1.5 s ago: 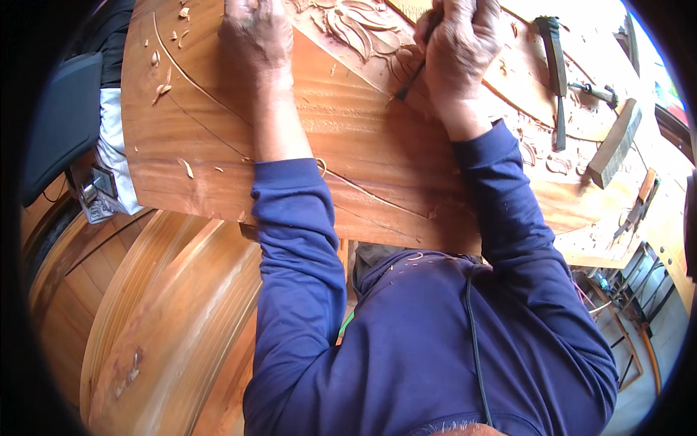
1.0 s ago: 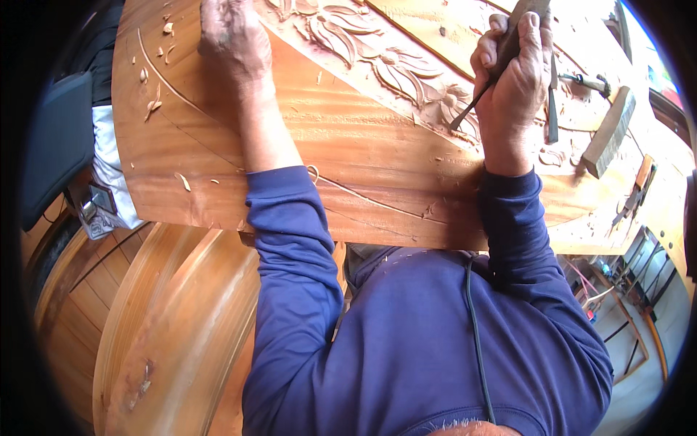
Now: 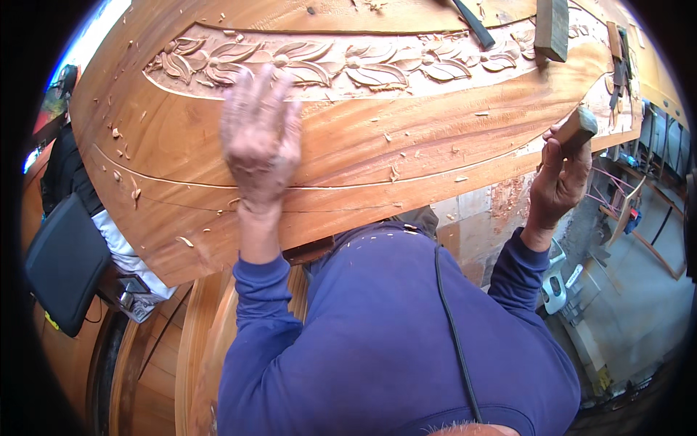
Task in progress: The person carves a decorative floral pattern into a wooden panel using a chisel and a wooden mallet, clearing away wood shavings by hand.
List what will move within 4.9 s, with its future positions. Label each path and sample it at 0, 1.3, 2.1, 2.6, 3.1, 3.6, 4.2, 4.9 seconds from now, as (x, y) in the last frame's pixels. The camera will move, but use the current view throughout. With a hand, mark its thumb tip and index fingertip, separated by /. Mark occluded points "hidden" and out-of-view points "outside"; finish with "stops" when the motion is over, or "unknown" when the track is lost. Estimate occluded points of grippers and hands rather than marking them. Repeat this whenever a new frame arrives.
narrow chisel with wooden handle: (568, 136) outside (514, 42) stops
wide flat chisel with dark handle: (463, 11) hidden (297, 37) (327, 30) (300, 37) (305, 19) (326, 33) (336, 25)
left hand: (289, 99)/(278, 71) (198, 62)/(176, 39) outside outside outside outside outside outside
right hand: (546, 140)/(574, 126) outside outside outside outside outside outside outside

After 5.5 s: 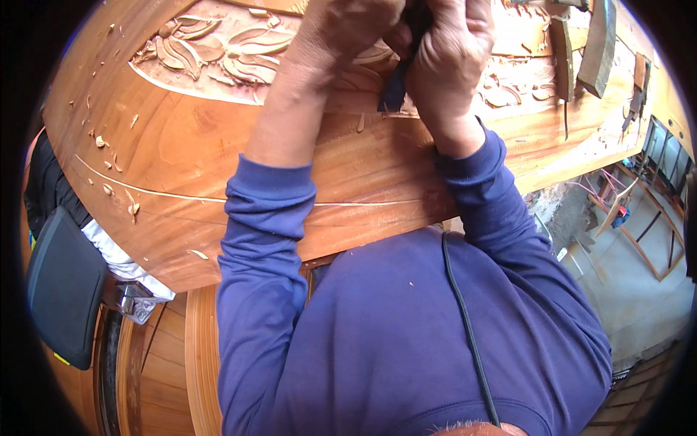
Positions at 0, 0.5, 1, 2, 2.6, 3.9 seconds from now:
wide flat chisel with dark handle: (412, 44) (470, 52) (494, 49) (409, 24) (401, 23) (419, 35)
dark wooden block mallet: (597, 48) (597, 48) (597, 48) (626, 64) (605, 60) (590, 47)
right hand: outside outside (485, 105)/(501, 66) (627, 79)/(638, 72) (622, 31)/(600, 6) unknown

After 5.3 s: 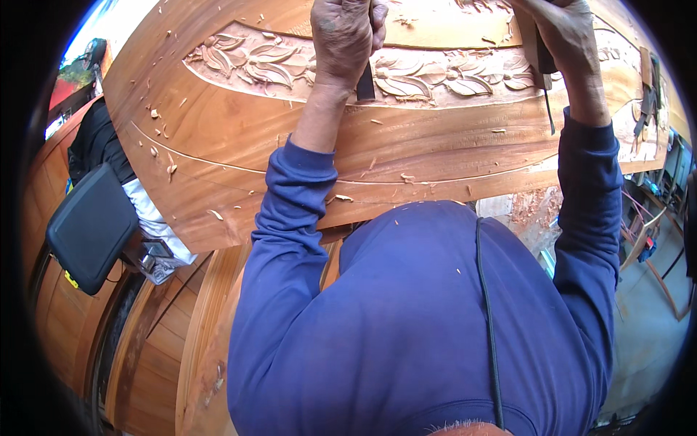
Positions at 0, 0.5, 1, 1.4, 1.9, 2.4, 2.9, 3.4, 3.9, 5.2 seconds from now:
wide flat chisel with dark handle: (365, 38) (369, 40) (348, 43) (360, 42) (340, 42) (351, 38) (351, 41) (343, 40) (395, 44) (404, 44)
dark wooden block mallet: (541, 24) (522, 20) (504, 17) (502, 16) (501, 16) (493, 8) (504, 6) (517, 4) (556, 42) (560, 44)

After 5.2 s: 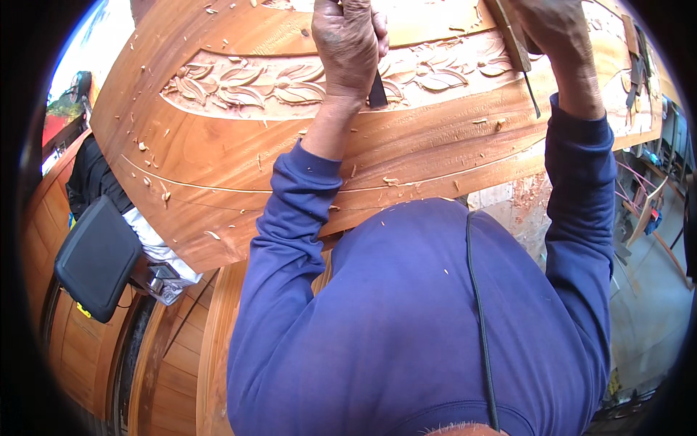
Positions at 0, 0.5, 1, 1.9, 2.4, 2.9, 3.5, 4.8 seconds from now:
wide flat chisel with dark handle: (368, 46) (384, 48) (385, 45) (366, 48) (398, 46) (365, 45) (432, 172) (458, 82)
dark wooden block mallet: (534, 22) (531, 18) (537, 27) (541, 25) (547, 17) (553, 10) (589, 110) (598, 123)
left hand: outside outside outside outside outside (304, 7)/(387, 15) (422, 187)/(435, 138) (469, 94)/(451, 57)

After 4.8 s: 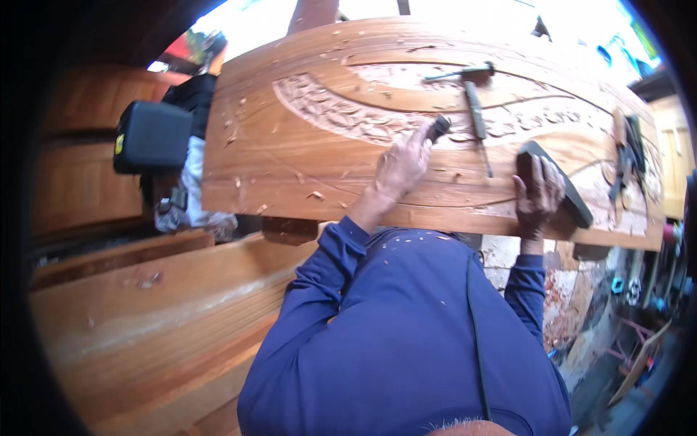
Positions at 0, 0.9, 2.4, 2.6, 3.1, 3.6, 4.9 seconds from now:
narrow chisel with wooden handle: (477, 120) (477, 134) (319, 143) (312, 142) (293, 128) (296, 65) (281, 79)
wide flat chisel with dark handle: (431, 135) (509, 126) stops
left hand: (438, 146)/(432, 121) (482, 119)/(461, 80) (276, 98)/(270, 87) (276, 106)/(277, 95) (305, 127)/(310, 120) (262, 89)/(262, 76) (249, 39)/(256, 30)
right hand: (522, 176)/(539, 159) (537, 176)/(555, 166) (311, 151)/(330, 139) (306, 149)/(324, 137) (297, 136)/(308, 134) (303, 37)/(307, 34) (266, 46)/(268, 34)

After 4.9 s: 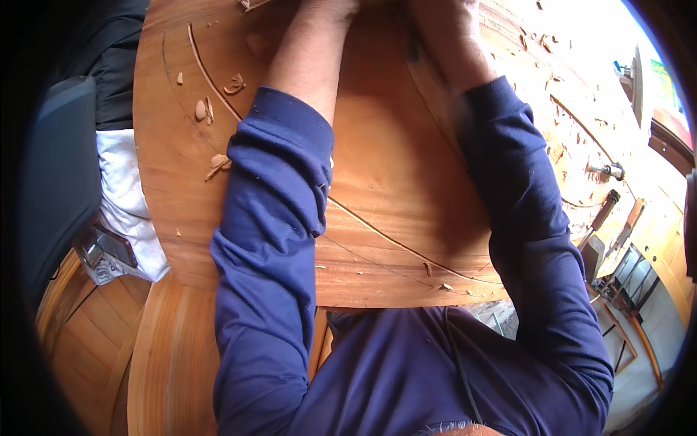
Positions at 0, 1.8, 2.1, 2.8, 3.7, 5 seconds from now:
narrow chisel with wooden handle: (414, 27) (436, 42) (429, 45) (431, 53) (522, 220) (436, 229)

